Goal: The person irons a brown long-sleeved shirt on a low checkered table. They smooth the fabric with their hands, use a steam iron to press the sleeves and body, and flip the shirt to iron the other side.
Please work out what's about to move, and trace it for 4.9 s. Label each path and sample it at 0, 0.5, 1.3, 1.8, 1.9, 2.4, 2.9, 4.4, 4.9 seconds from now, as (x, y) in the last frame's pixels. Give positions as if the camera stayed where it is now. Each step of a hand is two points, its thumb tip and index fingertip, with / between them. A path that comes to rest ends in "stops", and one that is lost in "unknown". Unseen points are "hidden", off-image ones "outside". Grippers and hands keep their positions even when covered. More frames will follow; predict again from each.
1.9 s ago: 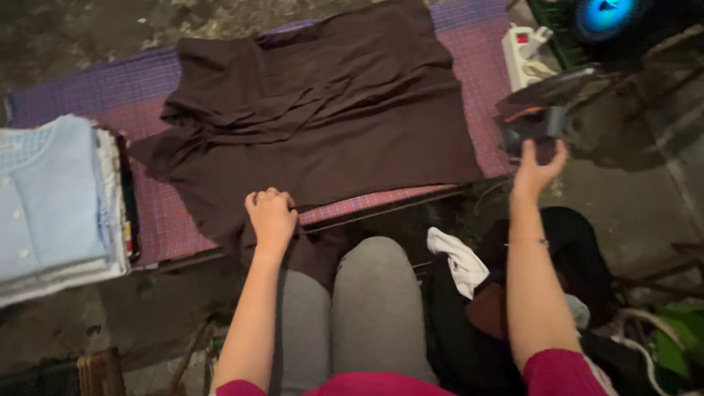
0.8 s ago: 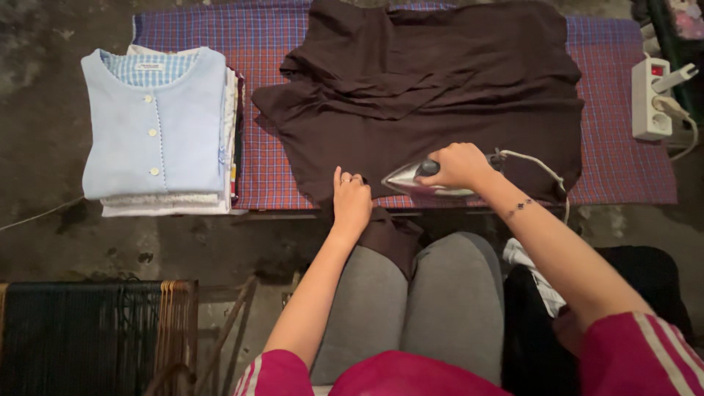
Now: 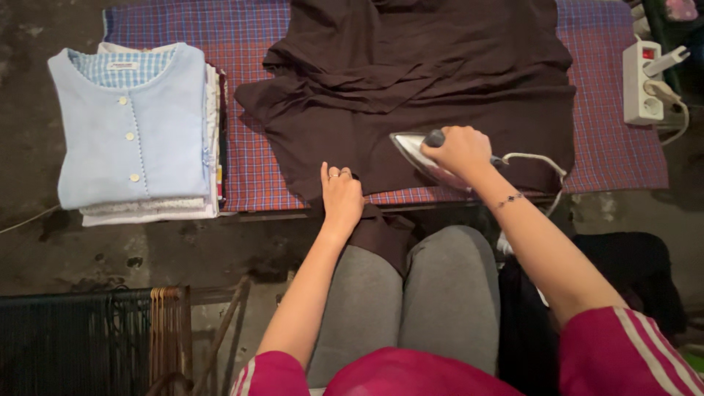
steam iron: (442, 161) (530, 163) (588, 165) (590, 138) (545, 139) (499, 117) (525, 115) (587, 115) (529, 119)
left hand: (359, 195)/(355, 189) (367, 189)/(366, 183) (445, 174)/(425, 142) (445, 171)/(421, 142) stops
right hand: (423, 147)/(444, 144) (522, 139)/(545, 142) (588, 143)/(613, 150) (573, 133)/(600, 125) (529, 139)/(553, 128) (480, 108)/(501, 103) (505, 105)/(526, 96) (575, 100)/(601, 96) (510, 118)/(534, 112)

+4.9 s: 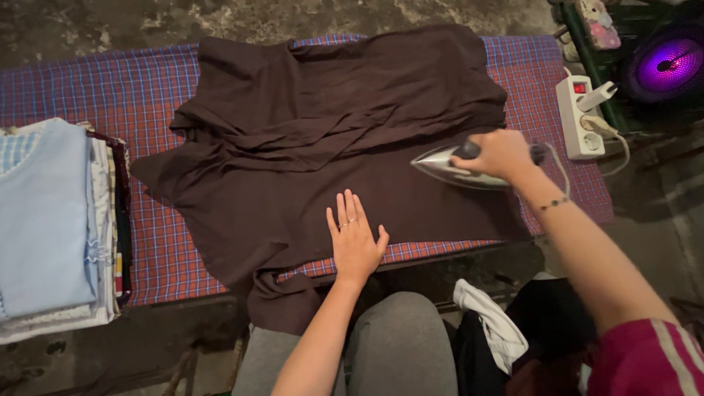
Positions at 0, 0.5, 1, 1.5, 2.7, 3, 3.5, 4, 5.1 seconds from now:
brown long-sleeved shirt: (339, 145) (339, 145) (339, 145) (339, 145) (339, 145) (341, 152) (342, 151) (347, 155) (339, 159)
steam iron: (471, 163) (499, 143) (425, 158) (443, 189) (385, 214) (362, 225) (336, 242) (324, 249) (325, 203)
left hand: (380, 228)/(352, 197) (382, 227)/(353, 196) (380, 225)/(348, 195) (379, 227)/(346, 198) (272, 226)/(261, 217) (210, 247)/(198, 257) (206, 250)/(207, 261) (208, 246)/(201, 253) (199, 252)/(196, 262)
right hand: (451, 163)/(477, 154) (479, 133)/(507, 131) (406, 155)/(429, 144) (426, 189)/(450, 182) (362, 212)/(388, 199) (341, 228)/(366, 210) (317, 240)/(343, 227) (301, 239)/(330, 229) (301, 183)/(330, 181)

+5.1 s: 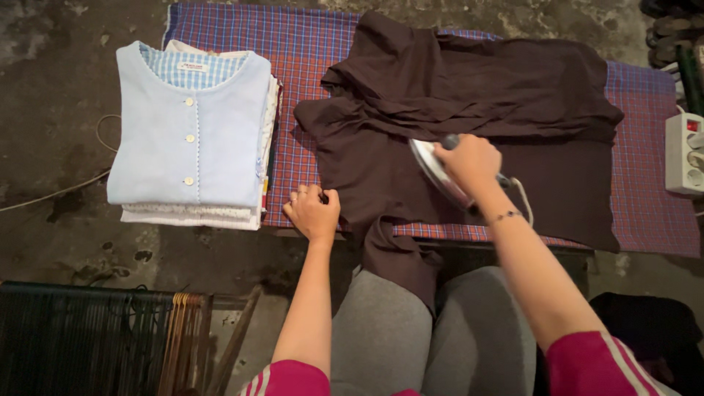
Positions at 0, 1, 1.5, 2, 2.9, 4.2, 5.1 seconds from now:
brown long-sleeved shirt: (462, 134) (458, 133) (451, 137) (449, 139) (451, 136) (461, 123) (453, 115)
steam iron: (449, 168) (428, 161) (388, 166) (361, 175) (386, 152) (394, 165) (383, 152)
left hand: (325, 190)/(320, 198) (323, 190)/(319, 198) (321, 194)/(318, 203) (325, 205)/(321, 211) (321, 207)/(317, 217) (337, 90)/(320, 88) (318, 111)/(304, 106)
right hand: (434, 146)/(456, 150) (412, 140)/(436, 141) (372, 156)/(394, 153) (342, 172)/(363, 164) (366, 141)/(389, 136) (377, 168)/(397, 158) (364, 144)/(387, 142)

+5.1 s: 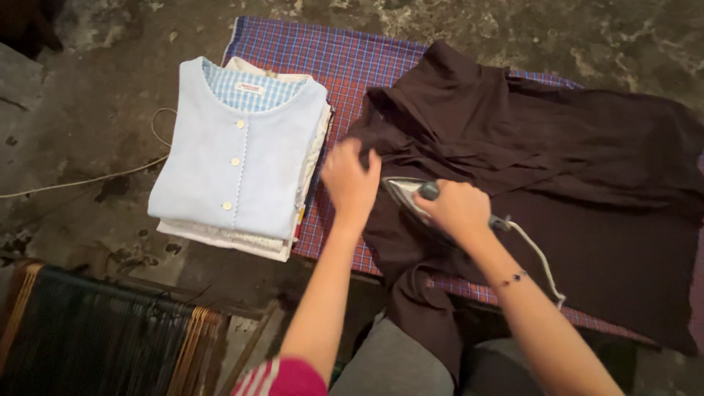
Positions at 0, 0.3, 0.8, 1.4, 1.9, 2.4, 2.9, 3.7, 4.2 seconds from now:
brown long-sleeved shirt: (519, 185) (512, 188) (504, 187) (500, 188) (499, 190) (512, 179) (515, 183) (518, 185) (524, 188)
steam iron: (433, 207) (427, 212) (404, 205) (390, 181) (392, 197) (445, 218) (457, 210) (460, 212) (472, 221)
left hand: (373, 154)/(359, 146) (360, 224)/(350, 230) (350, 229)/(343, 237) (350, 228)/(343, 236) (345, 193)/(330, 184) (356, 119)/(338, 132) (357, 111)/(356, 106) (377, 131)/(362, 127) (362, 131)/(367, 131)
right hand: (415, 196)/(439, 195) (409, 204)/(434, 202) (388, 194)/(412, 193) (377, 162)/(401, 167) (378, 180)/(402, 180) (434, 197)/(458, 203) (450, 192)/(469, 198) (452, 194)/(473, 200) (466, 204)/(486, 208)

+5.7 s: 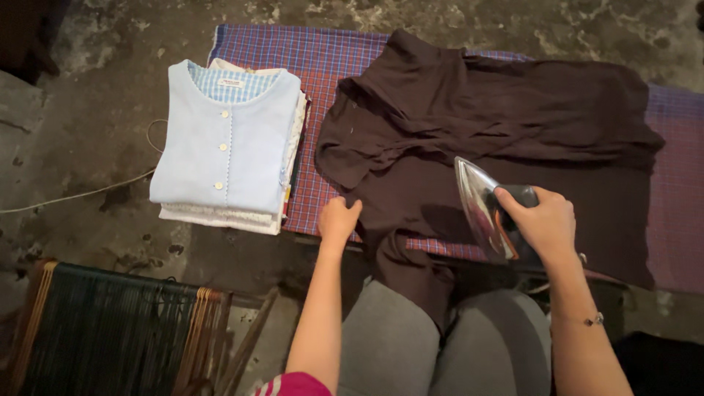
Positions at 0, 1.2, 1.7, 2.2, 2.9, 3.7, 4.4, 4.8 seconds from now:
brown long-sleeved shirt: (482, 156) (469, 149) (469, 149) (469, 149) (455, 151) (470, 148) (467, 138) (483, 144)
steam iron: (493, 209) (703, 217) (688, 215) (699, 236) stops
left hand: (359, 201)/(344, 209) (593, 228)/(594, 218) (612, 264)/(614, 256) (589, 207)/(589, 206) (590, 142)/(594, 140) (557, 166)/(560, 161) (497, 165)/(484, 141) (457, 162)/(455, 128)
right hand: (500, 192)/(516, 198) outside outside (634, 220)/(633, 216) (603, 155)/(624, 146) (621, 153)/(638, 153) (584, 147)/(628, 138) (487, 172)/(500, 142)

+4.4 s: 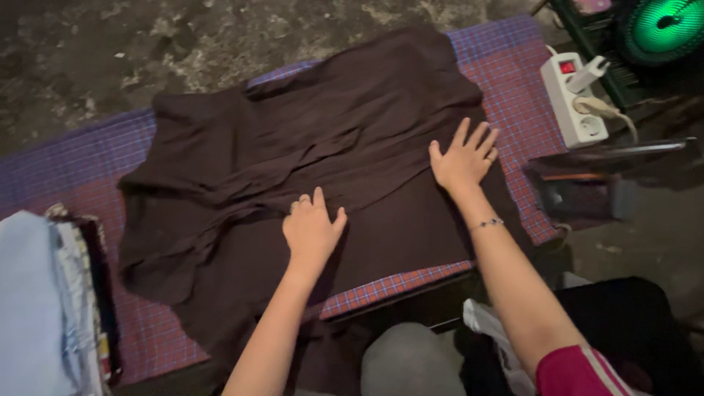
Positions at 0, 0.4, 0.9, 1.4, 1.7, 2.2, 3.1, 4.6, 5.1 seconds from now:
brown long-sleeved shirt: (313, 181) (323, 187) (322, 196) (309, 204) (304, 208) (303, 213) (320, 203) (323, 205) (328, 204)
left hand: (340, 211)/(316, 190) (290, 230)/(265, 199) (218, 242)/(217, 234) (199, 275)/(186, 253) (185, 280)/(173, 261) (185, 301)/(177, 292) (257, 243)/(260, 234) (212, 275)/(191, 269) (347, 247)/(347, 235)
right hand: (433, 144)/(470, 119) (325, 230)/(322, 193) (308, 222)/(309, 214) (274, 257)/(270, 235) (245, 255)/(242, 249) (273, 287)/(270, 273) (337, 231)/(330, 219) (342, 247)/(344, 235) (403, 242)/(394, 229)

